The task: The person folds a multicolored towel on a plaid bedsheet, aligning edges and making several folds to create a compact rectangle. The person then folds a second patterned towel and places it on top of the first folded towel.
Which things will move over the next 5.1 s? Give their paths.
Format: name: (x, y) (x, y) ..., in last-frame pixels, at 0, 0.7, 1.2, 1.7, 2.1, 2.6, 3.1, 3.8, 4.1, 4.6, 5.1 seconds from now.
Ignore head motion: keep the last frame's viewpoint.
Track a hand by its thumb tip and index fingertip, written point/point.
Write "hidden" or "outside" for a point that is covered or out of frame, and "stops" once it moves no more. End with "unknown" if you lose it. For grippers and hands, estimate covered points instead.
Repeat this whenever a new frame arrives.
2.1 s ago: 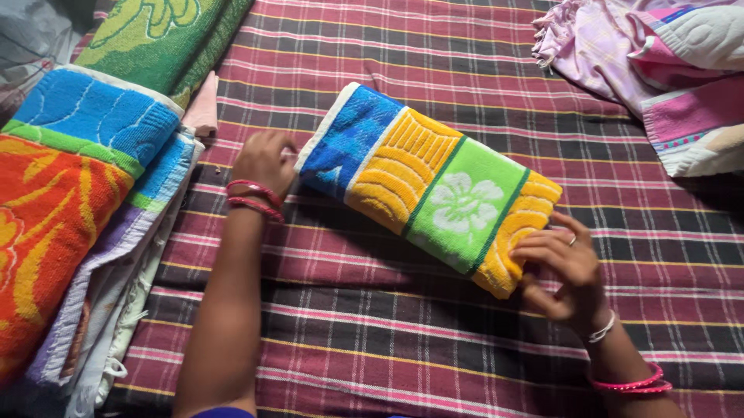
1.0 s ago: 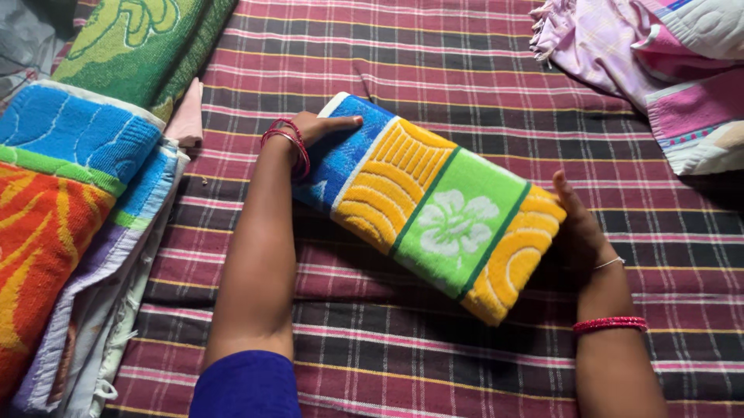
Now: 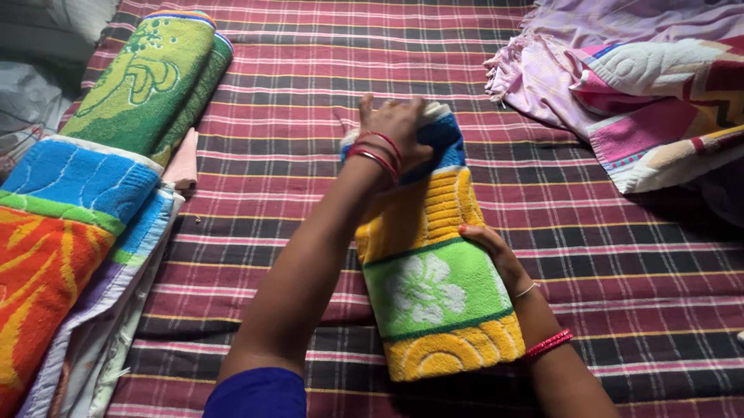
blue, yellow and green flower towel: (428, 244) (429, 173) (299, 151) outside (117, 65) (119, 70) (128, 69) stops
white diamond-patterned towel with pink borders: (668, 107) (668, 107) (668, 107) (668, 107) (668, 107) (668, 107) (668, 107) (668, 107) (668, 107) (668, 107) (588, 144)
left hand: (426, 152)/(421, 101) (465, 198)/(416, 126) (280, 133)/(275, 102) (73, 26)/outside (155, 109)/(149, 68) (122, 127)/(93, 77) (210, 142)/(182, 88) (383, 197)/(368, 168) (382, 195)/(370, 169) (374, 190)/(368, 171) (358, 170)/(365, 167)
right hand: (462, 226)/(445, 230) (450, 229)/(451, 174) (428, 193)/(422, 175) (413, 202)/(407, 186) (412, 200)/(406, 186) (410, 202)/(404, 189) (411, 204)/(405, 191) (464, 204)/(487, 173) (499, 194)/(526, 163) (653, 178)/(670, 176) (407, 217)/(406, 211)

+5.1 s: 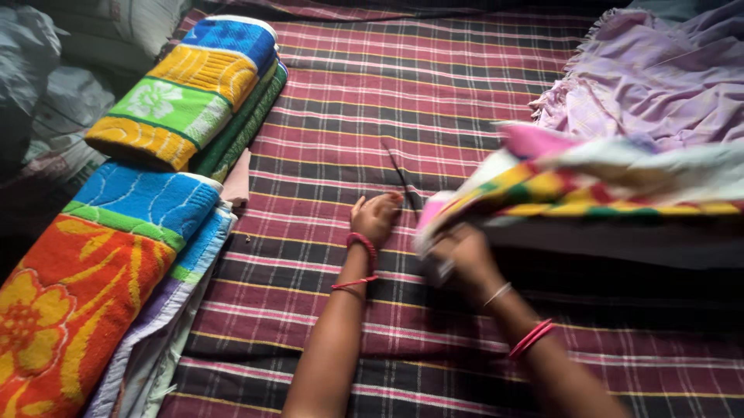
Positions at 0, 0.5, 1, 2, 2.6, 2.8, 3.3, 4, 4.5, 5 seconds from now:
white diamond-patterned towel with pink borders: (628, 192) (618, 237) (547, 224) (504, 218) (434, 297) (418, 295) (434, 300) (482, 315) (513, 185) (504, 184)
left hand: (397, 202)/(402, 198) (429, 266)/(420, 219) (292, 222)/(287, 207) (309, 215)/(313, 174) (322, 223)/(320, 182) (327, 223)/(332, 163) (363, 206)/(358, 188) (453, 235)/(458, 229) (411, 91)/(412, 73) (480, 233)/(467, 207)
right hand: (441, 251)/(440, 245) (382, 361)/(372, 356) (456, 322)/(446, 314) (568, 255)/(591, 243) (450, 385)/(439, 371) (507, 321)/(503, 290) (538, 307)/(573, 258) (560, 311)/(554, 293) (612, 273)/(621, 250) (598, 308)/(593, 280)

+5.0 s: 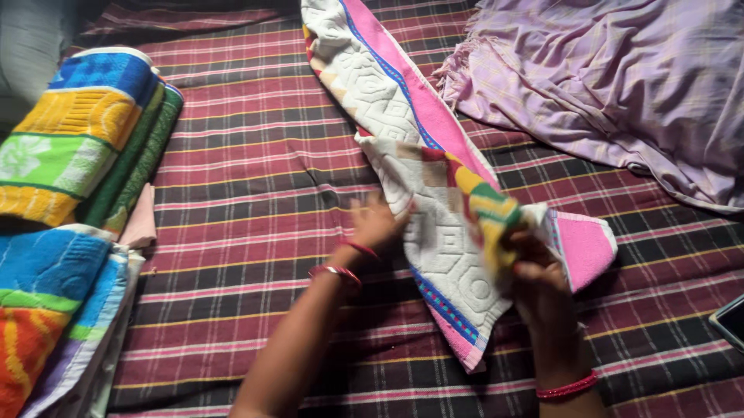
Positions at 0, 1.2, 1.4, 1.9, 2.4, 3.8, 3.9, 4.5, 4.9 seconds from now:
white diamond-patterned towel with pink borders: (418, 163) (345, 191) (338, 194) (327, 201) (335, 227) (377, 216) (388, 204) (297, 261) (303, 247)
left hand: (410, 216)/(396, 192) (244, 329)/(225, 300) (207, 323)/(198, 303) (182, 338)/(175, 341) (174, 348)/(176, 356) (320, 318)/(316, 305) (363, 317)/(358, 301) (501, 406)/(499, 375) outside/(464, 412)
right hand: (517, 271)/(510, 244) (483, 256)/(502, 212) (489, 246)/(512, 218) (487, 260)/(500, 226) (521, 267)/(505, 258) (535, 223)/(525, 211) (528, 203)/(517, 196) (353, 327)/(338, 274) (462, 226)/(482, 194)

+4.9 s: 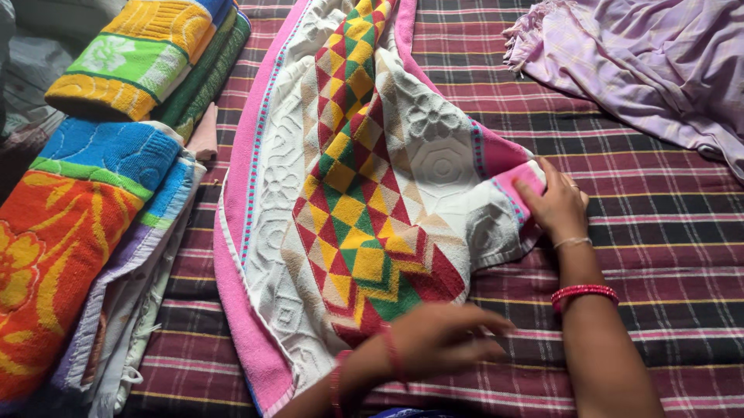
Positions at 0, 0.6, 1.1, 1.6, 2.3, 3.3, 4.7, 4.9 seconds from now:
white diamond-patterned towel with pink borders: (355, 186) (370, 179) (401, 163) (398, 157) (398, 126) (390, 105) (388, 103) (387, 96)
left hand: (487, 354)/(500, 333) (254, 263)/(208, 257) (266, 260)/(240, 244) (231, 212)/(229, 198) (308, 187)/(287, 169) (249, 195)/(241, 197) (439, 244)/(445, 218) (432, 242)/(441, 217)
right hand: (514, 183)/(539, 156) (589, 188)/(588, 177) (678, 190)/(668, 176) (660, 223)/(669, 198) (601, 222)/(618, 184) (644, 199)/(645, 197) (446, 234)/(455, 202) (441, 234)/(450, 203)

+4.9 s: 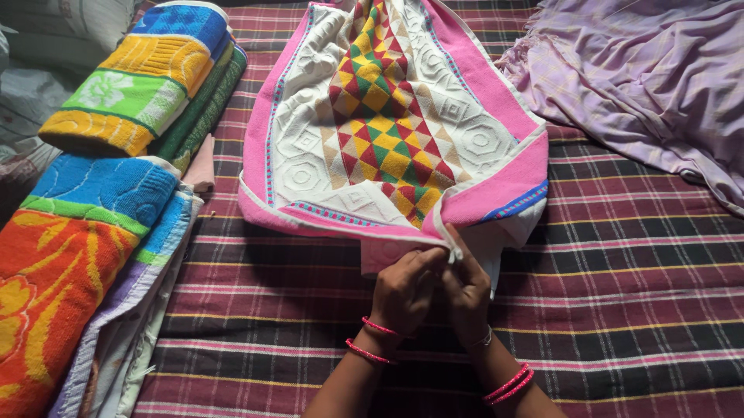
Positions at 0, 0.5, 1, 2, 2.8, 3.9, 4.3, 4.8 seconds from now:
white diamond-patterned towel with pink borders: (384, 125) (386, 131) (383, 146) (371, 169) (391, 156) (515, 113) (473, 148) (468, 165)
left hand: (433, 272)/(441, 247) (398, 249)/(399, 228) (394, 252)/(374, 255) (294, 219)/(291, 213) (414, 189)/(397, 191) (400, 110)/(401, 112) (399, 182)/(391, 185) (394, 185)/(387, 188)
right hand: (441, 263)/(449, 230) (455, 272)/(435, 250) (440, 305)/(420, 300) (405, 375)/(398, 373) (403, 372)/(396, 368) (689, 283)/(669, 265) (565, 333)/(557, 331) (511, 368)/(507, 366)

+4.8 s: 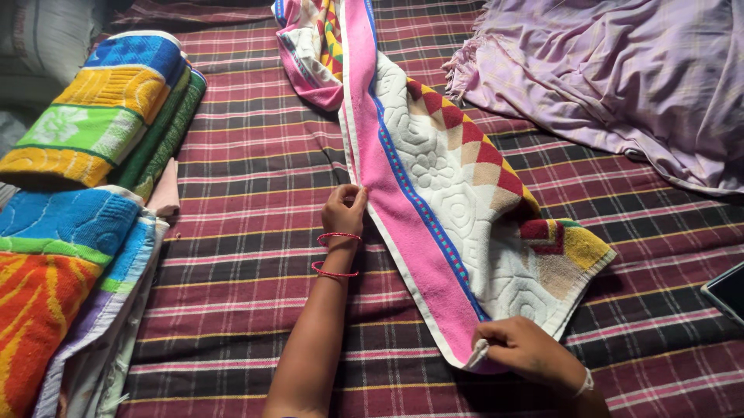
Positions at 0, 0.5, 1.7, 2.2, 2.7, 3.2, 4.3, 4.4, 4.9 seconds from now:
white diamond-patterned towel with pink borders: (430, 163) (425, 167) (434, 175) (435, 170) (448, 196) (443, 191) (422, 212) (422, 211) (429, 211)
left hand: (363, 188)/(357, 192) (349, 186)/(344, 190) (359, 190)/(353, 192) (417, 237)/(411, 237) (461, 284)/(459, 274) (436, 265)/(439, 250) (267, 172)/(272, 170) (246, 175)/(254, 175) (391, 144)/(378, 141)
right hand: (487, 352)/(484, 351) (529, 279)/(516, 271) (612, 241)/(627, 231) (394, 225)/(401, 197) (449, 256)/(446, 232) (449, 256)/(448, 235) (455, 325)/(434, 325) (452, 331)/(432, 331) (448, 330)/(430, 329)

